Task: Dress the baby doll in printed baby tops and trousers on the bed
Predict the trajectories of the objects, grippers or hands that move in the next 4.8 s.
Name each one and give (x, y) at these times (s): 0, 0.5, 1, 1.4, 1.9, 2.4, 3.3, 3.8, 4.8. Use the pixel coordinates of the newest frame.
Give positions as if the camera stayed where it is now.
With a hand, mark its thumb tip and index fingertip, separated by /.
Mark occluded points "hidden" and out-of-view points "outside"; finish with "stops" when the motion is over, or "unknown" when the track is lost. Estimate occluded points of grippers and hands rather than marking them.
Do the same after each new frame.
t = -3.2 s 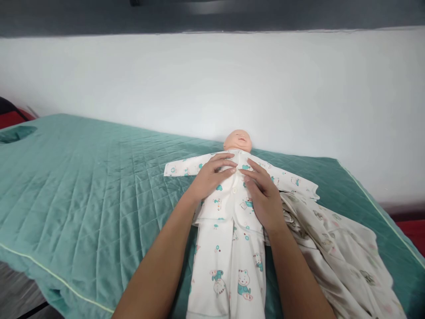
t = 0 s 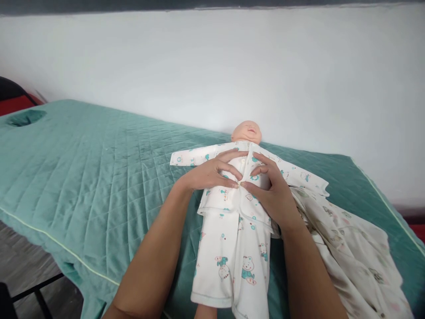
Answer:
white printed baby top: (242, 180) (242, 179) (242, 180) (243, 180) (244, 179) (246, 179) (240, 162) (237, 161) (244, 164)
left hand: (239, 187)/(245, 184) (241, 187)/(242, 184) (241, 188)/(242, 184) (243, 189)/(245, 183) (243, 183)/(245, 183) (247, 186)/(249, 180) (227, 148)/(221, 151) (198, 156)/(200, 152) (210, 155)/(218, 146)
right hand: (245, 182)/(253, 177) (244, 180)/(253, 176) (246, 183)/(250, 175) (245, 183)/(250, 175) (248, 179)/(251, 174) (253, 174)/(259, 174) unknown

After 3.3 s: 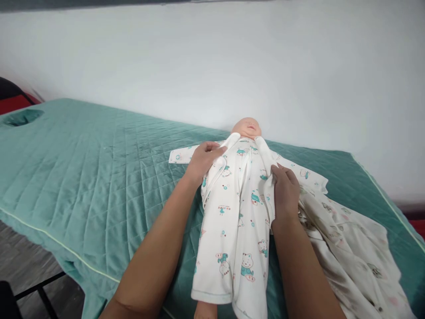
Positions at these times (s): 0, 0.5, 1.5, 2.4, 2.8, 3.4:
left hand: (225, 146)/(220, 149) (197, 154)/(199, 150) (209, 152)/(216, 144) (201, 151)/(213, 147) (210, 153)/(215, 144) (202, 160)/(205, 145)

